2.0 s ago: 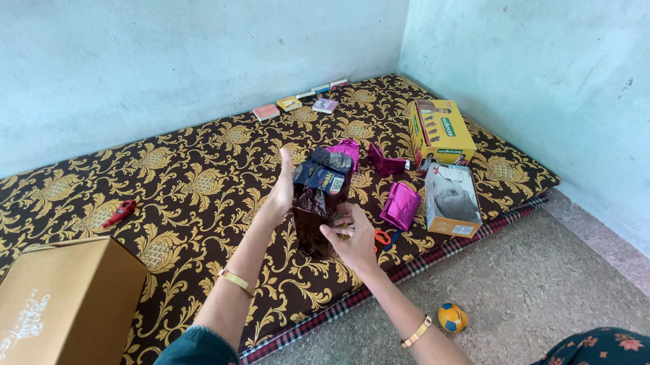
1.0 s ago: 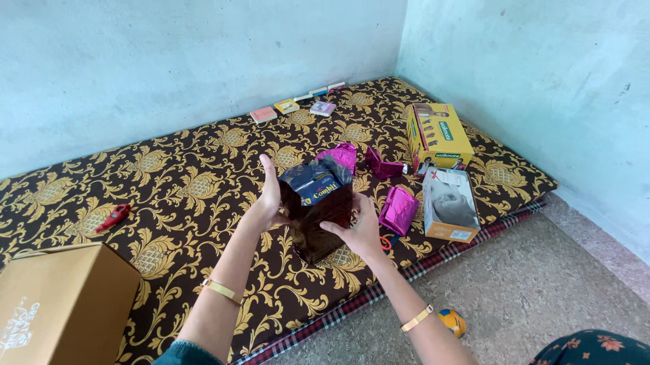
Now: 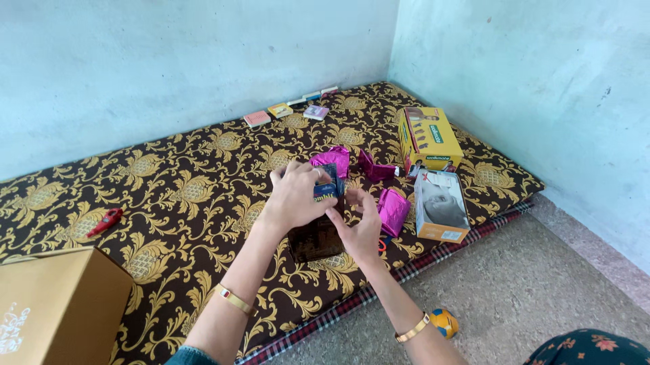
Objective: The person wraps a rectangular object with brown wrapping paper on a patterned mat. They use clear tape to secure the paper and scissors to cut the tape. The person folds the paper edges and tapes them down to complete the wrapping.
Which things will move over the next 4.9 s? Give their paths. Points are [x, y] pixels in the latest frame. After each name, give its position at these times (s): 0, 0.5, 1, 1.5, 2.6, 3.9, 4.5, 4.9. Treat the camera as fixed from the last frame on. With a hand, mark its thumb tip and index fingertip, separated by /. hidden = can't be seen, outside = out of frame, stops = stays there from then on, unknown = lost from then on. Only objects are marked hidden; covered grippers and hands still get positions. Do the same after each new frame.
left hand: [334, 203]/[326, 183] [332, 198]/[336, 195] stops
right hand: [328, 208]/[349, 191] [336, 205]/[343, 197] [337, 202]/[342, 198] [336, 202]/[343, 196] [340, 212]/[344, 210] [340, 203]/[345, 200] [339, 212]/[345, 209] [341, 212]/[348, 204]

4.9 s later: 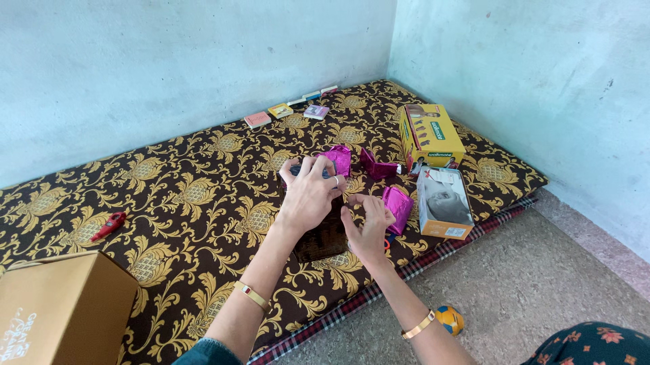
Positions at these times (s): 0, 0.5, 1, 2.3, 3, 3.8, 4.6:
left hand: [336, 192]/[341, 188] [337, 194]/[340, 189] [334, 193]/[339, 190] [334, 190]/[337, 187] [336, 191]/[341, 189] [335, 189]/[338, 160] [337, 198]/[332, 170]

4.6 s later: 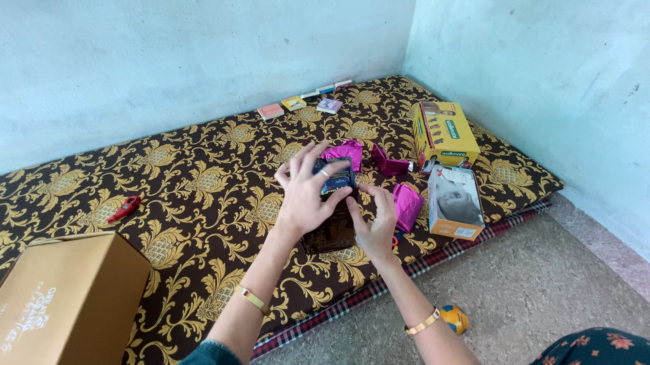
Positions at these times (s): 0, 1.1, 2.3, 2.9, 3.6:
left hand: [349, 192]/[346, 164] [349, 191]/[352, 186] [327, 217]/[263, 173] [326, 218]/[288, 186] [323, 225]/[300, 190]
right hand: [350, 200]/[361, 188] [354, 196]/[358, 194] [331, 224]/[365, 176] [335, 220]/[353, 183] [327, 220]/[312, 168]

